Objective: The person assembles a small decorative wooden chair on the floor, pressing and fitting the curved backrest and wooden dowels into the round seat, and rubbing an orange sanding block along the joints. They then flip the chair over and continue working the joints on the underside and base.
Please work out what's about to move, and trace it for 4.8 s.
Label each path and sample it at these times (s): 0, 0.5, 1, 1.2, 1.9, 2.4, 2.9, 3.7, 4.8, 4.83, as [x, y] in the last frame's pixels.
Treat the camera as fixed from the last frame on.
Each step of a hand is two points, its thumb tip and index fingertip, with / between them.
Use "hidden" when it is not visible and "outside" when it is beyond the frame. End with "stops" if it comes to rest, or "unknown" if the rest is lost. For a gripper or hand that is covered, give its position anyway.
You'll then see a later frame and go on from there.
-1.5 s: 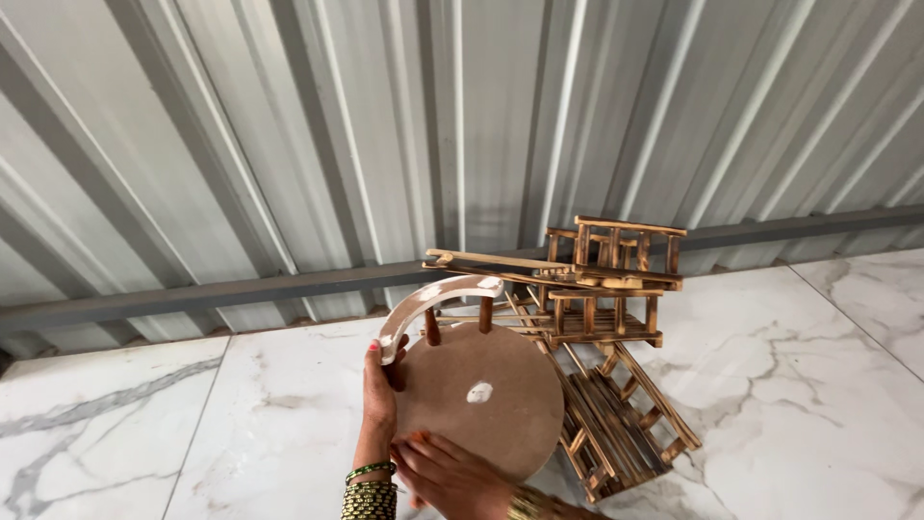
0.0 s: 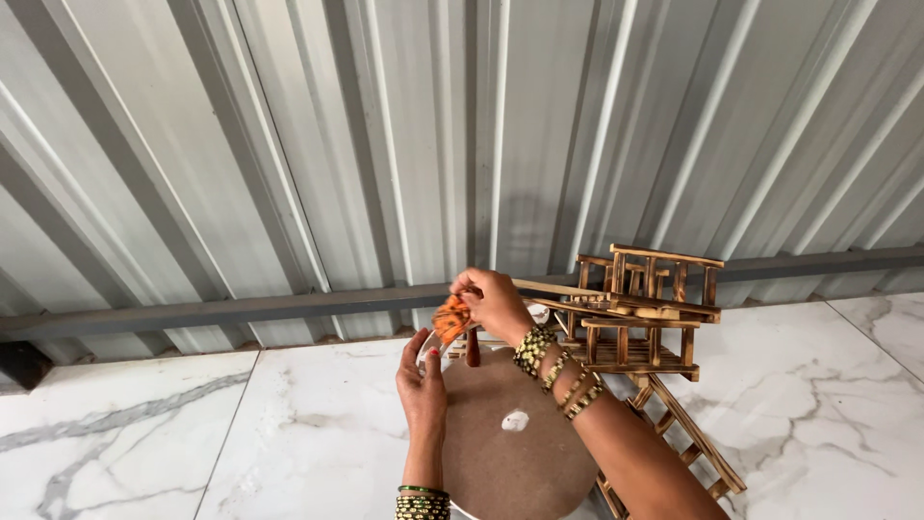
small orange sanding pad: [450, 319] [468, 307] [464, 308] [450, 315] [399, 338] [410, 354] hidden hidden hidden hidden
left hand: [432, 351]/[426, 331] [437, 353]/[429, 332] [444, 365]/[432, 335] [441, 363]/[427, 335] [408, 355]/[424, 340] stops
right hand: [460, 297]/[451, 293] [481, 317]/[469, 317] [475, 317]/[467, 318] [446, 334]/[439, 333] [411, 343]/[408, 343] [422, 356]/[416, 352] [474, 325]/[473, 327] [433, 356]/[424, 349] [513, 300]/[511, 307] [515, 301]/[515, 309]

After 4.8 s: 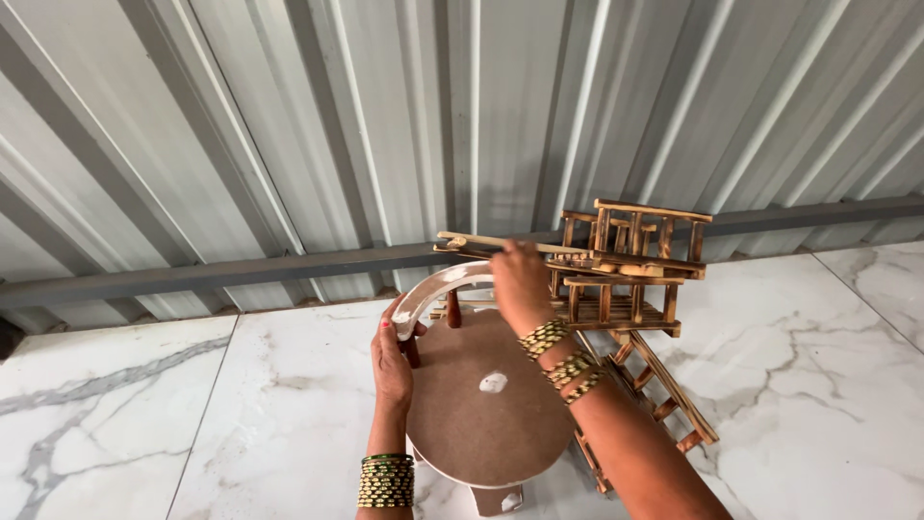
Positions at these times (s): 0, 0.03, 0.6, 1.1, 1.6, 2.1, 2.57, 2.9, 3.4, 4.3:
small orange sanding pad: hidden hidden hidden [514, 274] [512, 322] [447, 299] [457, 317] [444, 279] [413, 288] hidden
left hand: [381, 319]/[406, 297] [381, 319]/[406, 297] [378, 323]/[405, 300] [374, 323]/[401, 300] [377, 325]/[403, 301] [377, 323]/[403, 300] [380, 324]/[406, 302] [381, 325]/[407, 303] [380, 326]/[404, 307] [412, 323]/[398, 302]
right hand: [495, 259]/[494, 266] [497, 260]/[497, 268] [456, 268]/[460, 280] [521, 272]/[515, 268] [518, 316]/[513, 321] [452, 306]/[456, 301] [456, 312]/[456, 313] [452, 286]/[445, 280] [423, 299]/[417, 297] [412, 362]/[420, 363]

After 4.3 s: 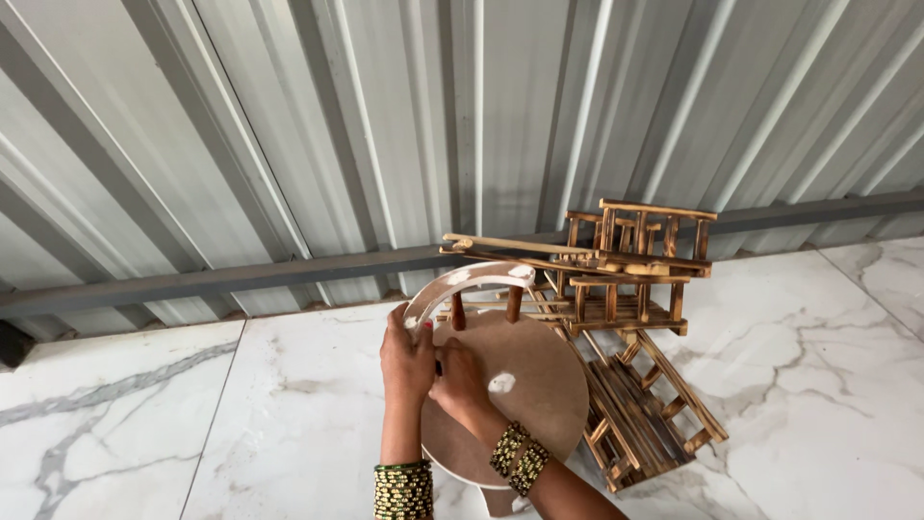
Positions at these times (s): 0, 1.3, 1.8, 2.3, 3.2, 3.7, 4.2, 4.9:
small orange sanding pad: hidden hidden hidden hidden hidden [442, 459] [460, 398] hidden
left hand: [419, 325]/[404, 304] [475, 360]/[456, 336] [472, 373]/[457, 341] [459, 369]/[461, 360] [414, 383]/[419, 351] [376, 357]/[413, 337] [403, 357]/[410, 340] [406, 355]/[411, 340]
right hand: [419, 365]/[427, 365] [468, 333]/[462, 316] [529, 343]/[512, 337] [466, 331]/[464, 333] [448, 356]/[444, 357] [460, 469]/[459, 477] [484, 390]/[471, 389] [473, 347]/[464, 344]

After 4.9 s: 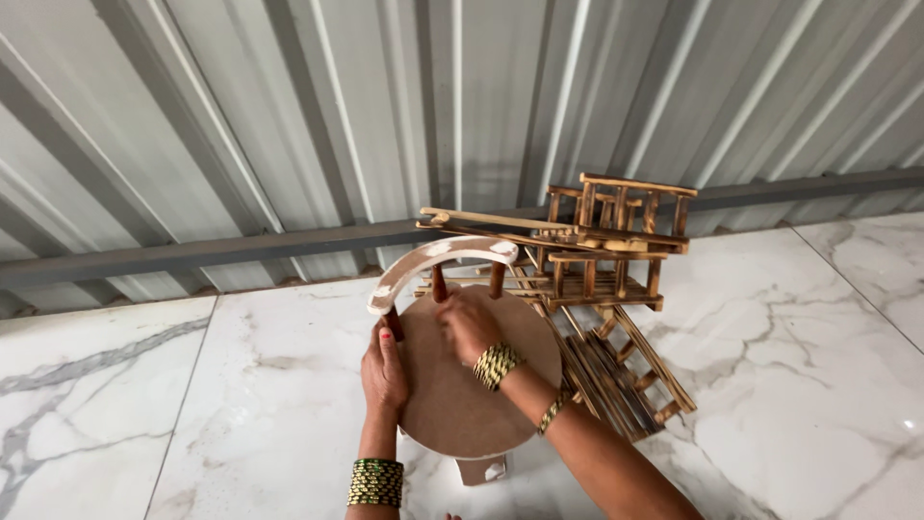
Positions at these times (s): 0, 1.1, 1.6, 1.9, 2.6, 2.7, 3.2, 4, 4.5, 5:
small orange sanding pad: hidden hidden [547, 352] [448, 446] [389, 265] [355, 307] [522, 241] [444, 272] [411, 310] [410, 309]
left hand: [384, 331]/[389, 316] [392, 333]/[389, 318] [396, 334]/[389, 322] [395, 335]/[392, 320] [409, 351]/[391, 324] [415, 345]/[390, 321] [407, 350]/[383, 319] [409, 351]/[388, 319] [408, 351]/[384, 311] [410, 342]/[366, 310]
right hand: [453, 322]/[443, 319] [543, 373]/[538, 371] [557, 355]/[547, 351] [484, 428]/[462, 424] [402, 289]/[391, 279] [373, 308]/[359, 313] [526, 256]/[527, 244] [429, 270]/[427, 270] [408, 316]/[403, 308] [389, 321]/[400, 323]

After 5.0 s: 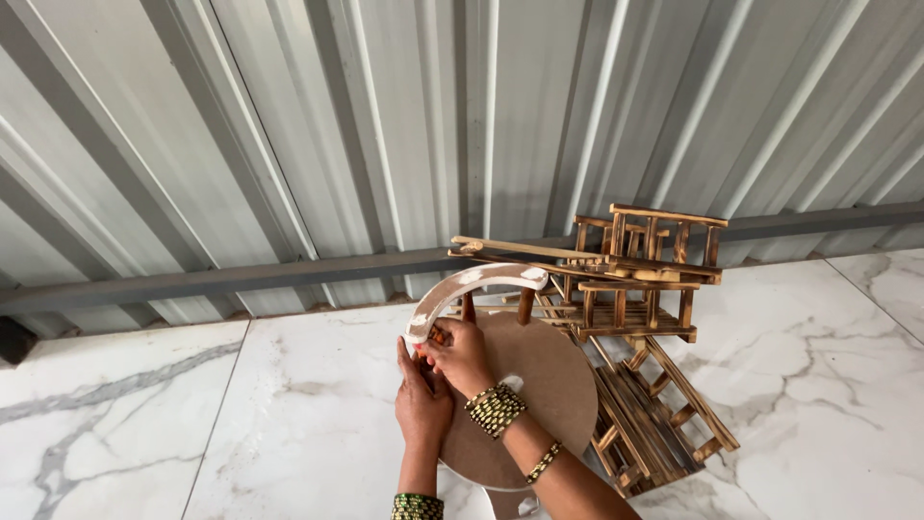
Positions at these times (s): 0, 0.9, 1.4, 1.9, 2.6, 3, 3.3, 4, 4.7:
small round wooden chair with curved backrest: [511, 383] [511, 382] [509, 384] [506, 383] [497, 387] [495, 400] [492, 405] [483, 402] [463, 432]
small orange sanding pad: [437, 337] [438, 361] [439, 373] [451, 397] [547, 341] [579, 371] [582, 373] [567, 372] hidden
left hand: [437, 370]/[394, 337] [402, 367]/[384, 345] [369, 381]/[379, 352] [399, 361]/[390, 346] [437, 365]/[414, 365] [439, 363]/[415, 362] [429, 400]/[399, 400] [426, 374]/[402, 362] [496, 404]/[448, 373]
right hand: [417, 348]/[427, 351] [456, 373]/[452, 371] [470, 403]/[443, 393] [464, 458]/[474, 422] [530, 393]/[547, 340] [582, 392]/[572, 381] [573, 378]/[579, 357] [573, 396]/[562, 381] [559, 428]/[558, 401]

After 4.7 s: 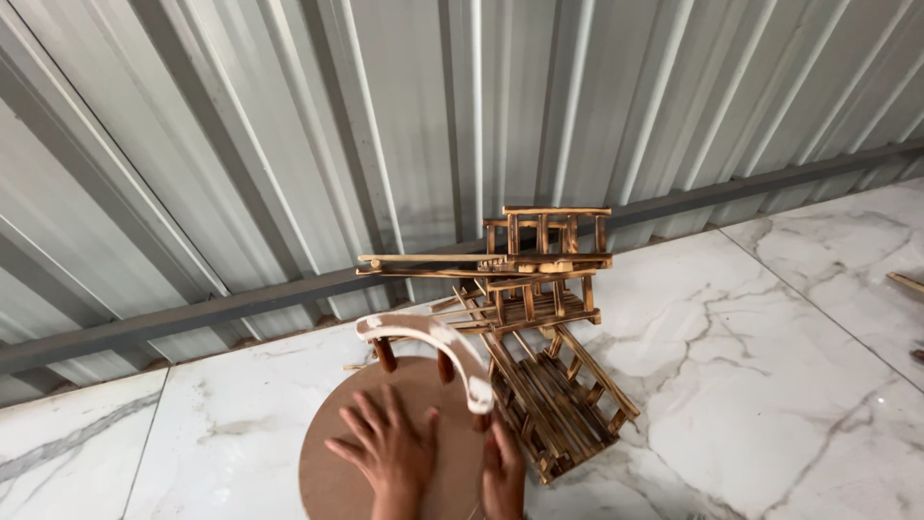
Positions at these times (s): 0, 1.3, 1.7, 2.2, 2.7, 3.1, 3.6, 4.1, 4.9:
small round wooden chair with curved backrest: [400, 445] [396, 441] [374, 395] [373, 397] [374, 395] stops
small orange sanding pad: hidden hidden hidden [453, 413] [458, 413] [467, 379] [438, 346] [462, 387] [475, 367]
left hand: [431, 412]/[382, 388] [494, 427]/[460, 411] [448, 424]/[430, 397] [452, 429]/[434, 426] [447, 426]/[434, 431] [443, 431]/[428, 428] [444, 440]/[430, 439] [381, 443]/[370, 429] [366, 440]/[356, 420]
right hand: [490, 424]/[489, 398] [490, 391]/[488, 390] [458, 419]/[452, 405] [460, 409]/[455, 403] [463, 399]/[458, 398] [463, 367]/[460, 369] [437, 345]/[435, 338] [462, 381]/[455, 383] [475, 362]/[470, 360]

